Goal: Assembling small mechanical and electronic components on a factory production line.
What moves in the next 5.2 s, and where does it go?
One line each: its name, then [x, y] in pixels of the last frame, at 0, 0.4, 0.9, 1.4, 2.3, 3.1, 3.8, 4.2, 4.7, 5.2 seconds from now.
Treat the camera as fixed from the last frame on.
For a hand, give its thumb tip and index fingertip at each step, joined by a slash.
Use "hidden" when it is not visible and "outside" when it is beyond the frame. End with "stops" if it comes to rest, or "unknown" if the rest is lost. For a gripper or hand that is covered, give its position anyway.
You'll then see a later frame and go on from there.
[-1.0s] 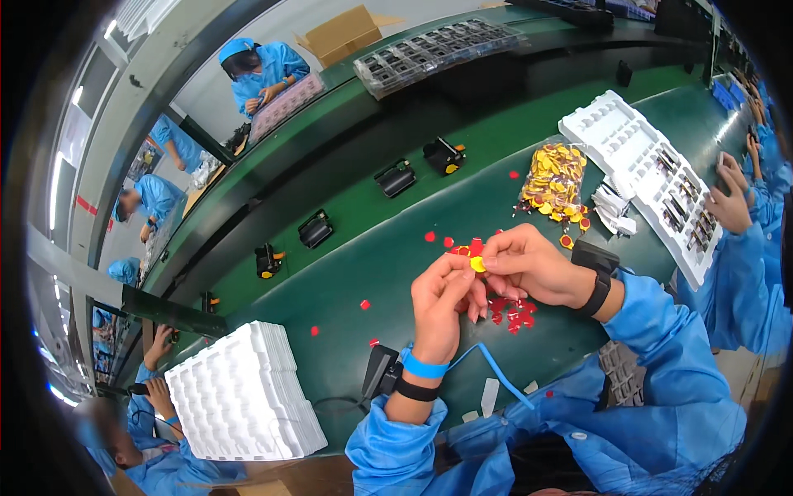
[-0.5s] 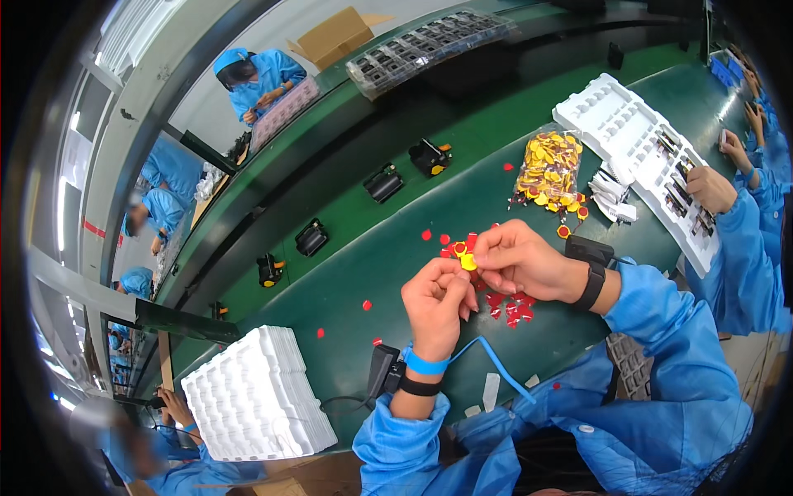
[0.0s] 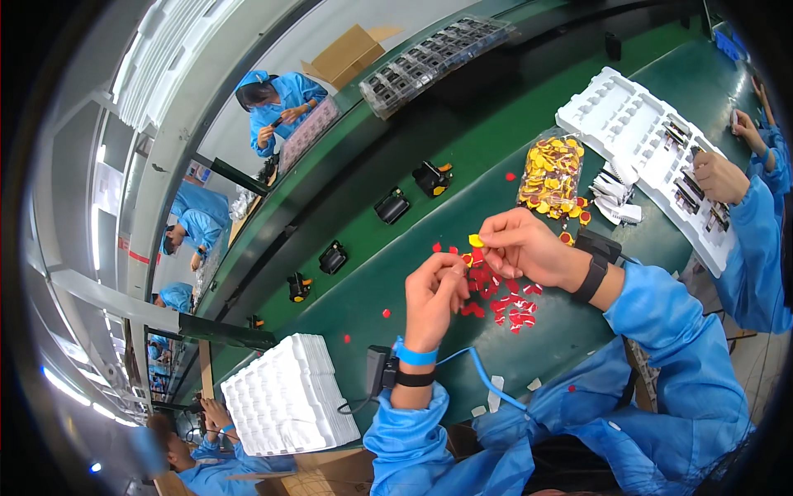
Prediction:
yellow round disc with wire: [476, 241] [472, 251] [486, 219] [477, 227] [465, 299] [476, 304] hidden hidden hidden hidden
black plastic housing: [332, 258] [332, 258] [332, 258] [318, 259] [435, 286] [469, 277] [462, 306] [480, 304] [477, 308] [447, 307]
small black and silver circuit board: hidden hidden hidden hidden hidden hidden hidden [725, 225] [578, 287] [490, 277]
left hand: [457, 268]/[464, 270] [469, 262]/[477, 264] [438, 256]/[424, 264] [327, 256]/[319, 255] [488, 304]/[479, 292] [467, 303]/[472, 293] [445, 288]/[451, 289] [468, 292]/[468, 290] [494, 292]/[482, 292] [478, 285]/[464, 291]
right hand: [486, 235]/[491, 249] [482, 246]/[486, 259] [497, 213]/[504, 225] [485, 225]/[485, 232] [487, 296]/[494, 292] [481, 308]/[470, 267] [690, 221]/[687, 216] [717, 220]/[723, 218] [583, 293]/[589, 297] [489, 291]/[506, 292]

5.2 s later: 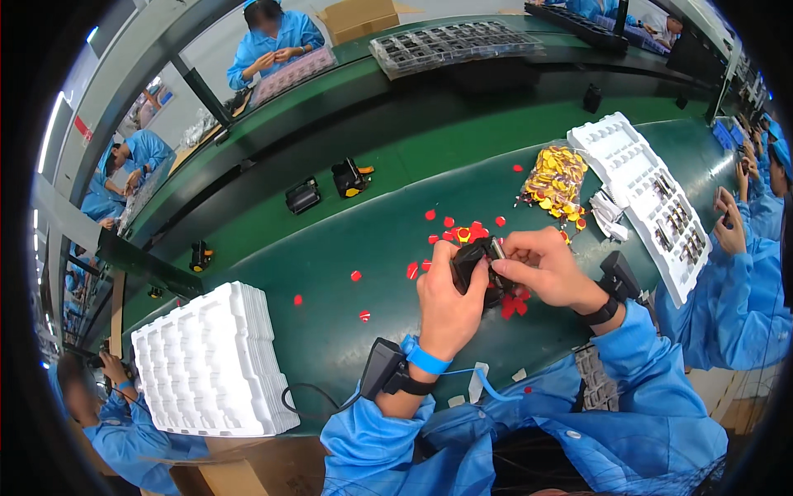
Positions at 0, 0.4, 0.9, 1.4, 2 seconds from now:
black plastic housing: [478, 269] [477, 276] [442, 136] stops
black plastic housing: [302, 196] [302, 196] [302, 196] [333, 207] [385, 227]
left hand: [484, 259]/[466, 264] [489, 260]/[472, 264] [442, 241]/[435, 243] [306, 184]/[295, 195] [409, 238]/[398, 236]
right hand: [497, 267]/[510, 273] [489, 269]/[503, 274] [445, 131]/[462, 137] [545, 174]/[548, 183] [531, 209]/[529, 207]

